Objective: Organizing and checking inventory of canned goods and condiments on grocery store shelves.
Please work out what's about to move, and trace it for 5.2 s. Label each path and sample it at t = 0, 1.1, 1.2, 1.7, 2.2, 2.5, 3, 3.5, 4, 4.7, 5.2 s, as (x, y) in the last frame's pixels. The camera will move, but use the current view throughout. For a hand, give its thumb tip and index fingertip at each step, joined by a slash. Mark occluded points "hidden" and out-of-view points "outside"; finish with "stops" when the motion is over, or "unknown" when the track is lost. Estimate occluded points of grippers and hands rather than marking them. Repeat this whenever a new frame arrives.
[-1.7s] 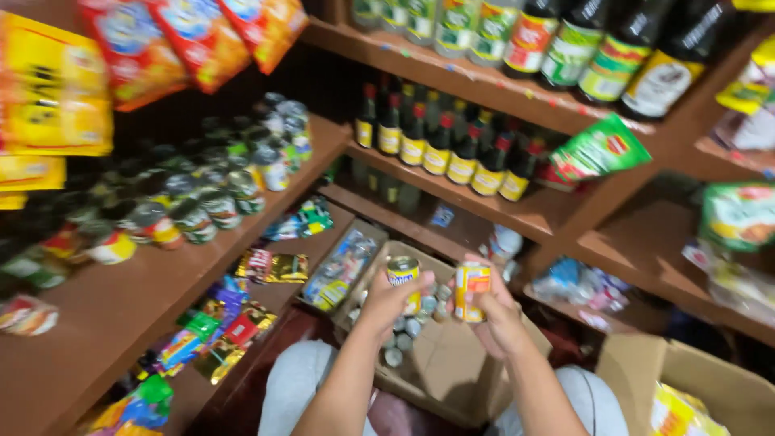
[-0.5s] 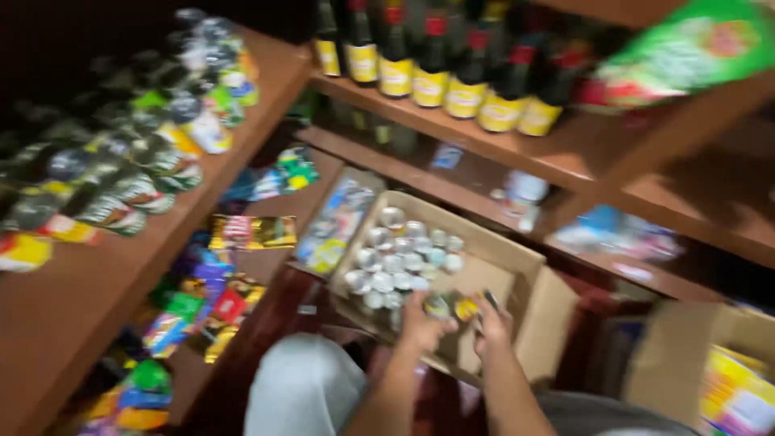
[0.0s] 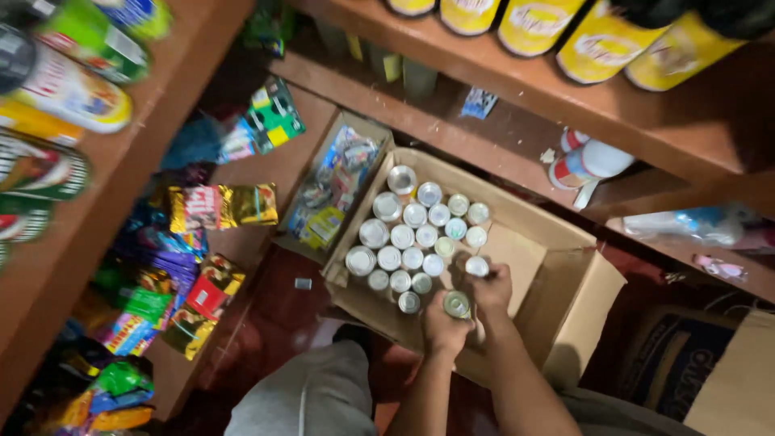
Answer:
yellow Argentina can with gold lid: (457, 305) (446, 279) (448, 277) (447, 263) (447, 263) (447, 263) (447, 263) hidden hidden hidden hidden
yellow and orange can with silver lid: (477, 268) (458, 247) (458, 247) (458, 247) (458, 247) (458, 247) (458, 247) hidden hidden hidden hidden
left hand: (477, 319)/(460, 296) (462, 294)/(436, 266) (461, 287)/(436, 263) (460, 294)/(438, 272) (469, 291)/(441, 268) (464, 284)/(437, 262) (454, 283)/(434, 265) (436, 250)/(421, 235) (304, 352)/(322, 291) outside outside
right hand: (469, 276)/(487, 268) (457, 264)/(443, 265) (462, 268)/(448, 265) (457, 269)/(456, 259) (480, 232)/(465, 225) (486, 236)/(472, 230) (490, 252)/(482, 251) (485, 256)/(471, 252) (357, 307)/(330, 305) outside outside

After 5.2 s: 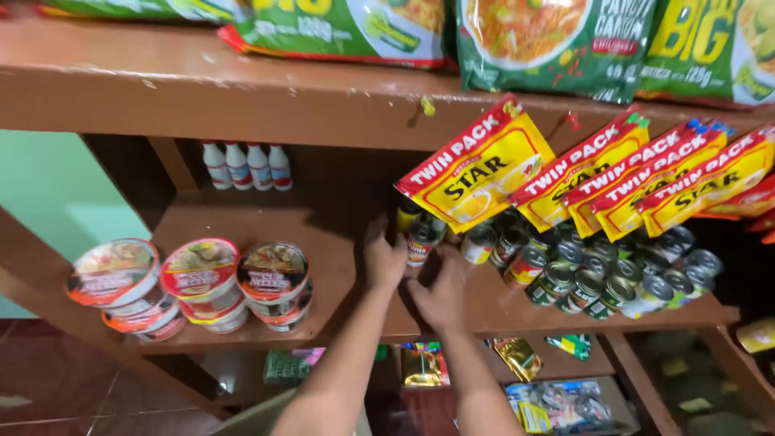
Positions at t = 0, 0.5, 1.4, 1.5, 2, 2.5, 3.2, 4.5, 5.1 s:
Argentina corned beef can with red picture: (408, 216) (408, 216) (426, 235) (435, 250) (437, 253) (438, 252) (544, 350) outside outside
Argentina meat loaf can with orange picture: hidden hidden hidden hidden hidden hidden (489, 311) outside outside
Hunt's can: (419, 246) (443, 252) (463, 247) stops
left hand: (400, 233)/(385, 214) (428, 251)/(389, 220) (426, 251)/(412, 232) (432, 265)/(424, 242) (413, 228)/(401, 210) (422, 218)/(423, 204) (487, 319)/(491, 301) outside outside
right hand: (414, 279)/(439, 248) (439, 269)/(470, 257) (444, 272)/(457, 257) (435, 268)/(454, 253) (424, 268)/(452, 254) (425, 261)/(453, 254) (536, 335)/(534, 326) outside outside

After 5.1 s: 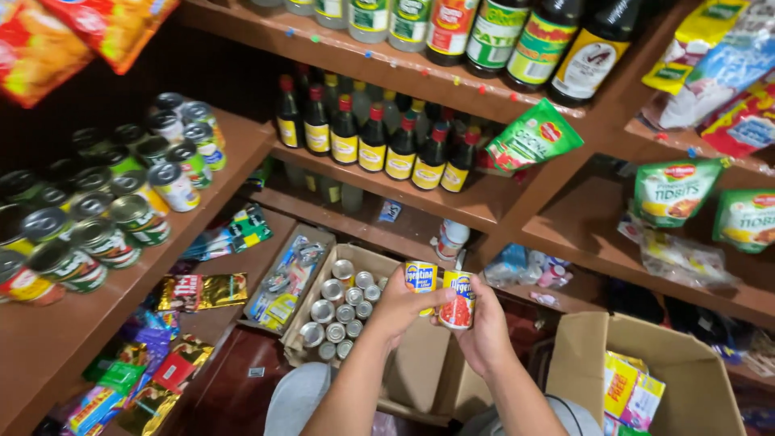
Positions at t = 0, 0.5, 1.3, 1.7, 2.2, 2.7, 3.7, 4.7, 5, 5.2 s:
Argentina corned beef can with red picture: (457, 299) (432, 279) (187, 336) (72, 384) (166, 329) (249, 301) (447, 305) (450, 309) (445, 309) (441, 310)
Argentina meat loaf can with orange picture: (420, 285) (392, 275) (8, 348) outside outside stops
left hand: (450, 293)/(437, 273) (422, 272)/(401, 261) outside outside (115, 319)/(162, 294) (219, 284)/(258, 268) (433, 289)/(438, 292) (439, 288)/(443, 300) (432, 289)/(440, 301) (429, 288)/(435, 299)
right hand: (476, 278)/(450, 280) (442, 260)/(429, 259) (188, 313)/(179, 317) (89, 341)/(48, 366) (172, 295)/(135, 306) (246, 302)/(235, 268) (435, 310)/(440, 285) (457, 301)/(449, 283) (459, 293)/(445, 285) (458, 288)/(440, 285)

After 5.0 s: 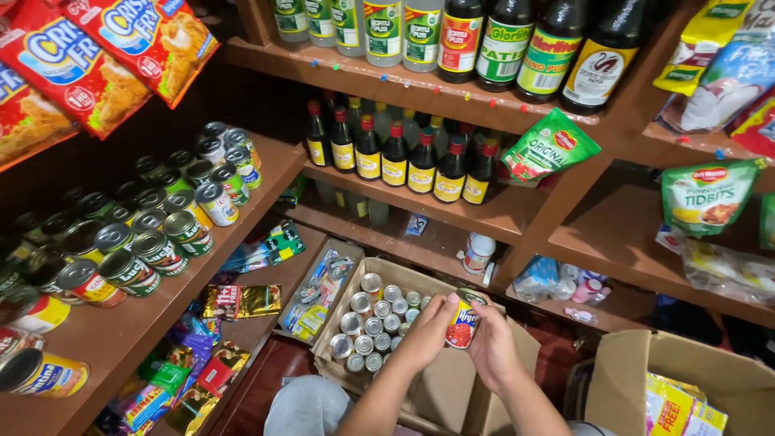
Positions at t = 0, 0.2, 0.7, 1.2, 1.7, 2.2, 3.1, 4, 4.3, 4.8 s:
Argentina corned beef can with red picture: (465, 319) (461, 320) (449, 315) (442, 316) (442, 315) (439, 317) (433, 319) (416, 337) (407, 362) (408, 362)
left hand: (452, 298)/(461, 310) (449, 297)/(456, 309) (435, 295)/(444, 306) (428, 297)/(441, 305) (423, 296)/(441, 304) (419, 299)/(438, 304) (414, 300)/(427, 294) (402, 325)/(406, 327) (410, 365)/(410, 363) (410, 367)/(400, 358)
right hand: (479, 302)/(465, 294) (478, 297)/(460, 294) (457, 312)/(446, 291) (451, 305)/(439, 289) (439, 331)/(435, 298) (437, 333)/(434, 299) (450, 293)/(431, 293) (412, 344)/(420, 329) (406, 372)/(411, 353) (407, 370)/(413, 357)

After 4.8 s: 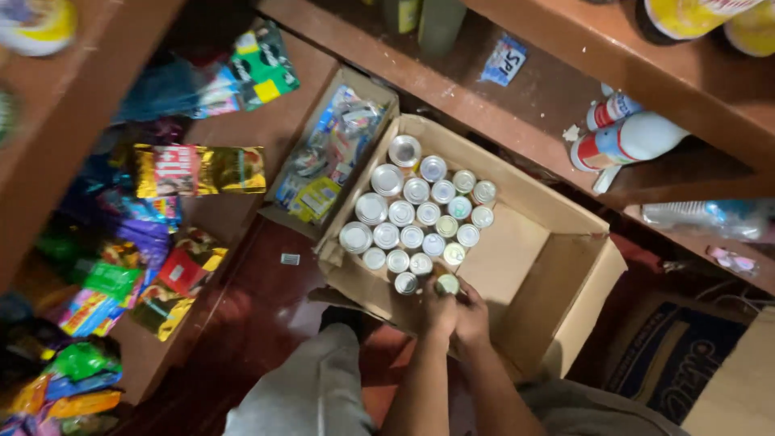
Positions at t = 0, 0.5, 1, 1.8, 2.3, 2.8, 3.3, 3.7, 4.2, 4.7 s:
Argentina corned beef can with red picture: (447, 286) (436, 268) (443, 275) stops
left hand: (449, 292)/(435, 276) (444, 276)/(435, 261) (445, 281)/(443, 268) (466, 272)/(490, 258) outside/(296, 389) unknown
right hand: (446, 298)/(454, 277) (442, 276)/(438, 264) (445, 282)/(445, 275) (483, 277)/(467, 251) outside unknown

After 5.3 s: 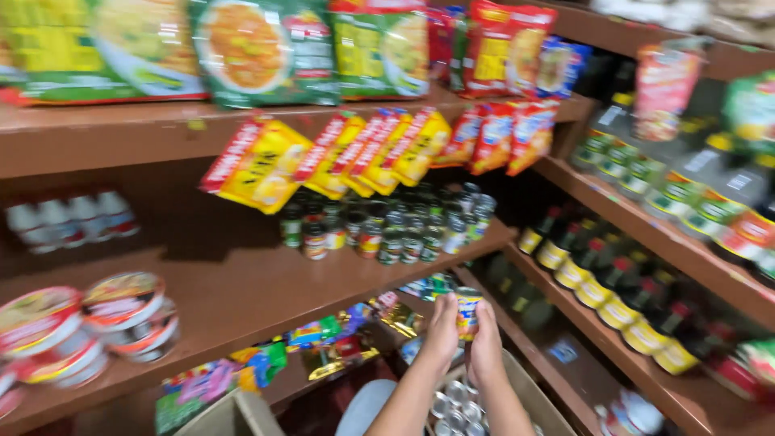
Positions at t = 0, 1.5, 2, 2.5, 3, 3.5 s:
Argentina meat loaf can with orange picture: (466, 314) outside outside outside (550, 432) outside
left hand: (450, 297)/(462, 302) (611, 403)/(618, 420) (604, 403)/(603, 403) (579, 430)/(573, 410) (555, 402)/(550, 414) outside
right hand: (484, 304)/(468, 298) (657, 427)/(626, 417) (642, 420)/(607, 412) (597, 414)/(574, 414) (567, 421)/(558, 415) outside

